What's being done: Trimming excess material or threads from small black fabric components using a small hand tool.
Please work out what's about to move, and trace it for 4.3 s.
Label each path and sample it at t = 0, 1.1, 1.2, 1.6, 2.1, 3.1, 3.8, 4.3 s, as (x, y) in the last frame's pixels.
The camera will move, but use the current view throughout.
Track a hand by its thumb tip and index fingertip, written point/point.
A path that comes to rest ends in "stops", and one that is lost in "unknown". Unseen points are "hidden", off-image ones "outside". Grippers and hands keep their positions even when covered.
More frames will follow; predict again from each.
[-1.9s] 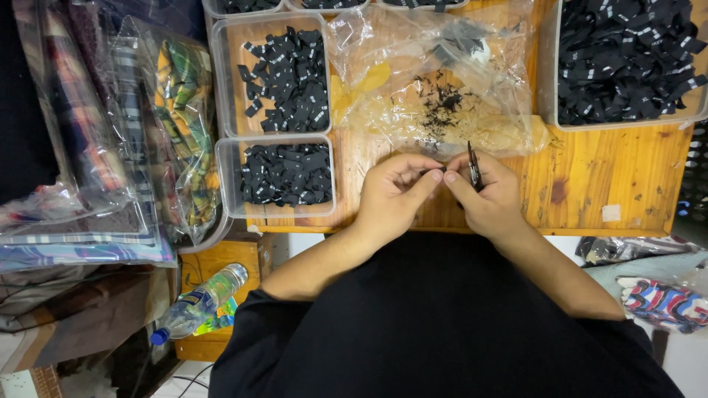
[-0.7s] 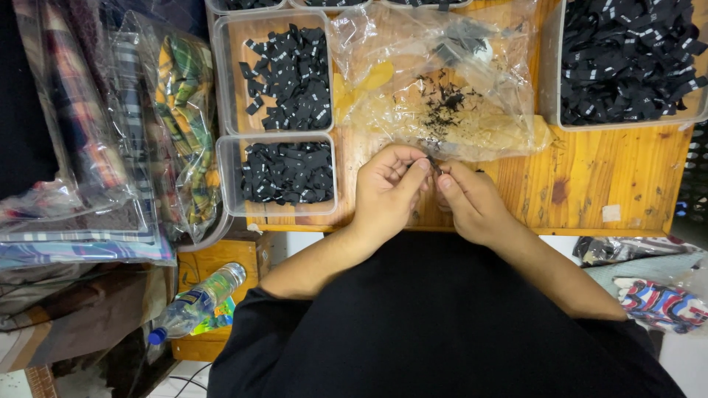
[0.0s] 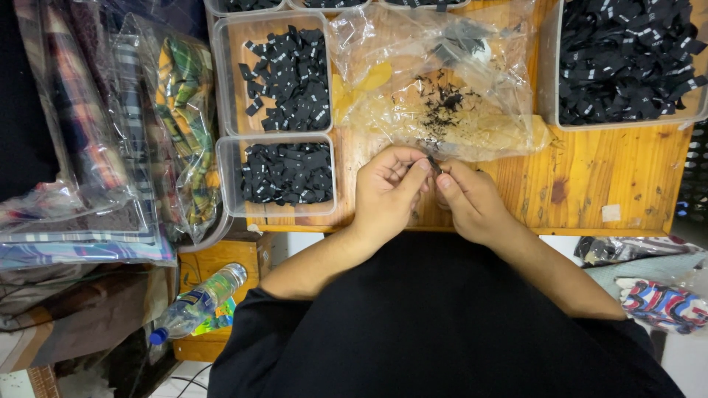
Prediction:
right hand: (443, 174)/(432, 190) (445, 168)/(435, 185) (446, 165)/(436, 183) (448, 154)/(439, 180) (445, 163)/(435, 185) (450, 160)/(437, 183) (446, 164)/(437, 183) (445, 166)/(437, 187)

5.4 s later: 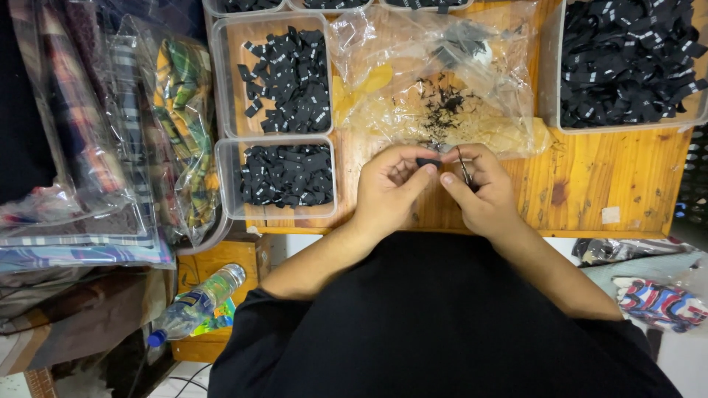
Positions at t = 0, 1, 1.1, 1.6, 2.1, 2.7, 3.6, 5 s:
black thread snips: (467, 174) (461, 172) (463, 172) (466, 172) (471, 173) (485, 164) (486, 158) (477, 158)
small black fabric label: (428, 163) (427, 158) (429, 159) (434, 165) (440, 172) (448, 162) (447, 159) (437, 152)
left hand: (433, 165)/(434, 150) (430, 167)/(427, 145) (431, 168)/(428, 144) (435, 174)/(434, 152) (435, 177)/(433, 154) (446, 181)/(441, 158) (435, 165)/(439, 162) (437, 155)/(440, 145)
right hand: (450, 172)/(444, 166) (437, 171)/(434, 163) (439, 169)/(437, 160) (444, 168)/(443, 163) (446, 172)/(448, 167) (455, 161)/(452, 157) (457, 165)/(456, 152) (474, 159)/(455, 151)

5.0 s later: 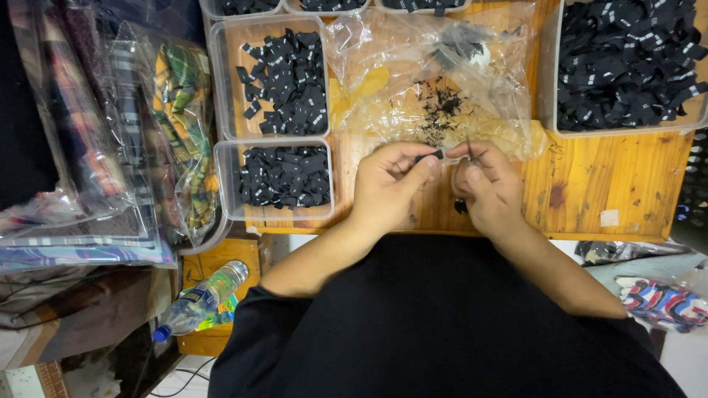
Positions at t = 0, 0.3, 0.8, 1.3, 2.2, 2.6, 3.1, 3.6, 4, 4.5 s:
black thread snips: (472, 161) (448, 166) (439, 168) (439, 168) (438, 166) (438, 166) (436, 166) (434, 162) stops
left hand: (432, 159)/(434, 149) (428, 158)/(430, 149) (426, 160)/(429, 151) (428, 161)/(430, 154) (426, 161)/(428, 155) (428, 161)/(428, 155) (425, 162)/(427, 157) (423, 157)/(424, 152) (418, 151)/(420, 148) (419, 151)/(421, 150)
right hand: (469, 163)/(450, 154) (457, 169)/(431, 171) (445, 173)/(426, 176) (443, 173)/(426, 183) (441, 171)/(428, 186) (442, 170)/(430, 187) (441, 170)/(429, 186) (440, 167)/(428, 185) (439, 158)/(430, 183) (437, 159)/(429, 186)

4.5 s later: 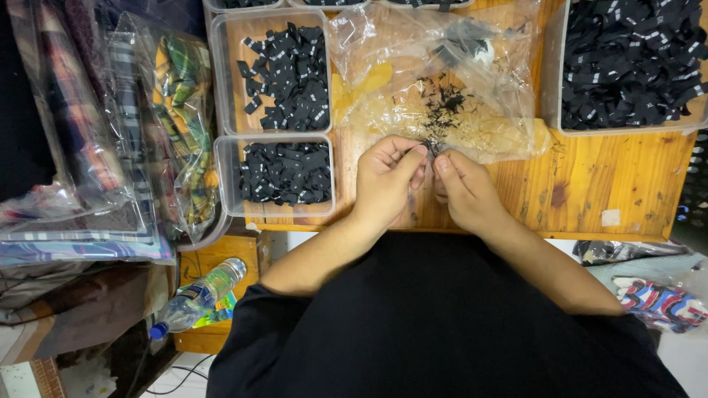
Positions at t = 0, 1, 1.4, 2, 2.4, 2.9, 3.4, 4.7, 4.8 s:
small black fabric label: (425, 147) (420, 151) (421, 151) (421, 151) (421, 152) (432, 154) (425, 157) (413, 163) (413, 163)
left hand: (422, 149)/(424, 147) (421, 153)/(423, 148) (425, 151)/(427, 148) (422, 152)/(425, 148) (424, 153)/(426, 149) (424, 157)/(432, 149) (430, 161)/(429, 152) stops
right hand: (440, 158)/(431, 184) (446, 164)/(430, 187) (444, 164)/(429, 187) (448, 162)/(431, 186) (445, 165)/(429, 186) (452, 160)/(433, 182) (451, 162)/(432, 184) (447, 171)/(433, 193) (447, 173)/(433, 196)

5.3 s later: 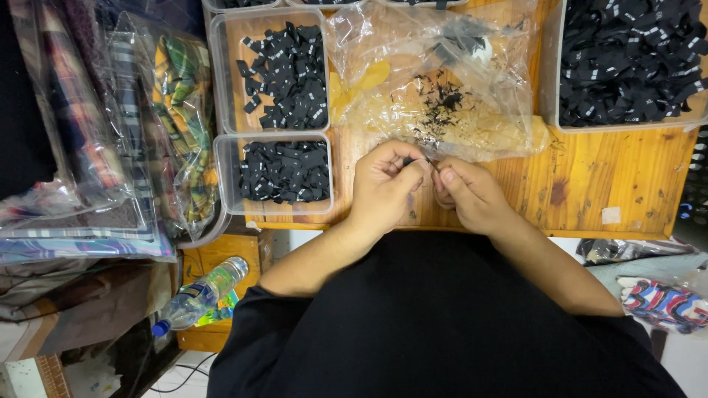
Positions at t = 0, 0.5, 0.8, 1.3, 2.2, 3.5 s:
right hand: (442, 171)/(432, 196) (446, 171)/(432, 191) (443, 172)/(431, 190) (445, 171)/(433, 190) (439, 172)/(434, 189) (448, 171)/(443, 183)

